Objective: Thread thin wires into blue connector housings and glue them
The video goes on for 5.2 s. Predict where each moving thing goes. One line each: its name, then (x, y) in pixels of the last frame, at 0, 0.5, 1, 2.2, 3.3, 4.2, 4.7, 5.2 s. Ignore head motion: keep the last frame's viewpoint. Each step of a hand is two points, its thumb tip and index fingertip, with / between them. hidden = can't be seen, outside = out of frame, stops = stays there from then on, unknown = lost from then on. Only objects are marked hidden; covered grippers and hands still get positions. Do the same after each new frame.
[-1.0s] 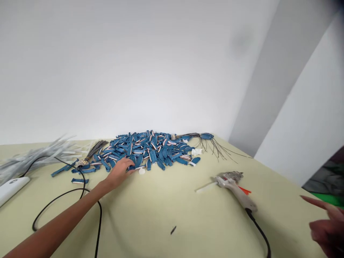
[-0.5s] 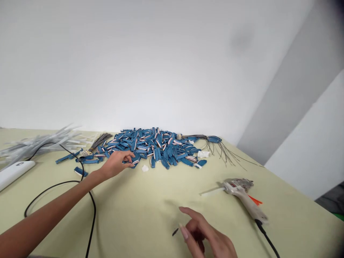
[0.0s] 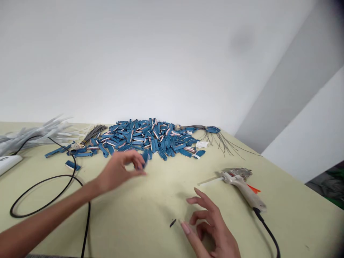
blue connector housing with white edge: (145, 158) (161, 219) (167, 218) (164, 216) (169, 208) hidden hidden hidden
blue connector housing with white edge: hidden (138, 161) (150, 181) (140, 202) hidden hidden hidden hidden
left hand: (144, 163)/(137, 156) (143, 168)/(141, 158) (143, 189)/(148, 191) (136, 199)/(147, 202) (158, 203)/(168, 201) (182, 121)/(181, 119) (182, 125)/(182, 122) (183, 126)/(182, 123)
right hand: (187, 218)/(193, 195) (171, 230)/(161, 212) (174, 226)/(169, 200) (172, 226)/(163, 207) (184, 214)/(176, 215) (188, 122)/(188, 119) (183, 127)/(184, 124) unknown

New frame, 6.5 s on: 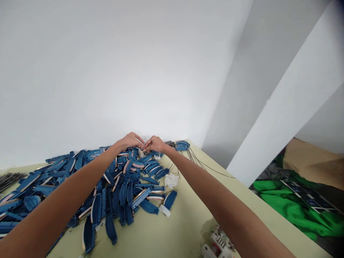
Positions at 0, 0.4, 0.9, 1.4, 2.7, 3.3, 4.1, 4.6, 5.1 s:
small bunch of thin dark wires: hidden hidden hidden hidden hidden hidden (149, 148) (146, 145) (138, 100)
right hand: (142, 149)/(142, 148) (141, 148)/(141, 147) (140, 148)/(140, 147) (139, 148)/(140, 148) (141, 147)/(142, 147) (140, 147)/(141, 147) (139, 143)/(139, 143) (140, 127)/(140, 128) (137, 43)/(140, 46)

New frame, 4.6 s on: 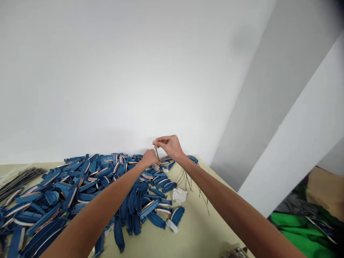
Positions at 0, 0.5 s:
small bunch of thin dark wires: (158, 156) (161, 119)
right hand: (153, 138)/(153, 139) (168, 79)/(170, 81)

